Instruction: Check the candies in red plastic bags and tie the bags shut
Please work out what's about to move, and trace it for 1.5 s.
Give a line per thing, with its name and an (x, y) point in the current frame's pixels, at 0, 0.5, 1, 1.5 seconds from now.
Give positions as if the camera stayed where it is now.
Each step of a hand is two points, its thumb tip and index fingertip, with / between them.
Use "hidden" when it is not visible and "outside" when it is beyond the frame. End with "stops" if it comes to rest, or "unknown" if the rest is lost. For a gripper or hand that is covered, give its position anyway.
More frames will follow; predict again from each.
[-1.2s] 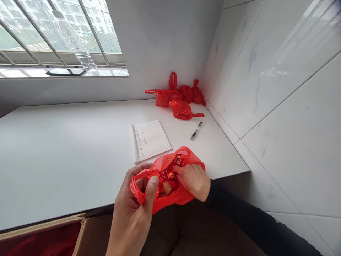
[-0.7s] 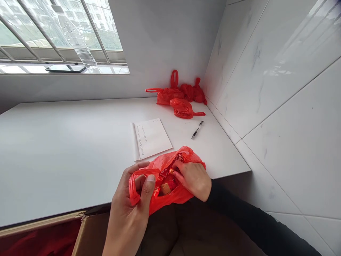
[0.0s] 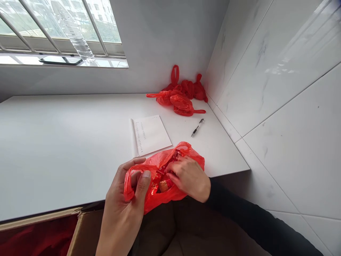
right hand: (169, 174)/(170, 175) (171, 179)/(172, 181) (166, 162)/(171, 168) (171, 161)/(172, 168)

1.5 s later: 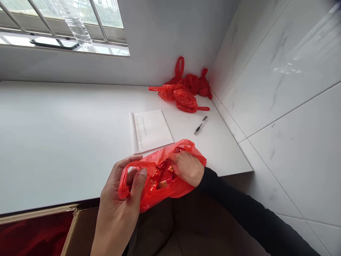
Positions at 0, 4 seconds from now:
red plastic candy bag: (165, 176) outside
left hand: (147, 170)/(140, 157) (158, 221)/(167, 249)
right hand: (173, 160)/(173, 166) (170, 218)/(161, 222)

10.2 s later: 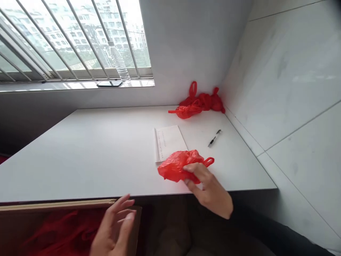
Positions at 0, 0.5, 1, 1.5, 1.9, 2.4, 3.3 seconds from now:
red plastic candy bag: (180, 166) (183, 170) (184, 166) (183, 165) (182, 169) (180, 173) (173, 161)
right hand: (189, 180)/(184, 171) (211, 169)/(203, 164) (207, 174)/(203, 173) (206, 167)/(208, 149) (200, 171)/(200, 153) (198, 166)/(196, 166) (185, 140)/(187, 152)

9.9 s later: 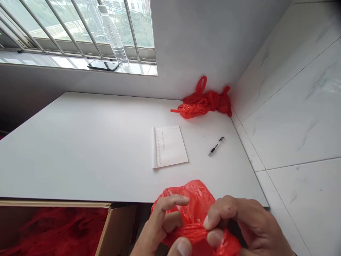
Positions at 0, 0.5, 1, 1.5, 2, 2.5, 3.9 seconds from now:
red plastic candy bag: (189, 213) (189, 210) (189, 207) (186, 198) (186, 205) (183, 188) (176, 180)

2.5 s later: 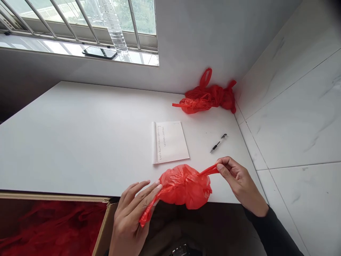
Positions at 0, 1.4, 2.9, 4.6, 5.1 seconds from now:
red plastic candy bag: (184, 186) (175, 177) (133, 254) hidden hidden
red plastic candy bag: (195, 105) (195, 105) (195, 105) (195, 105) (189, 109)
left hand: (152, 204)/(163, 188) (185, 186)/(187, 169) (122, 245)/(122, 226) unknown
right hand: (216, 166)/(214, 169) (184, 182)/(185, 164) unknown

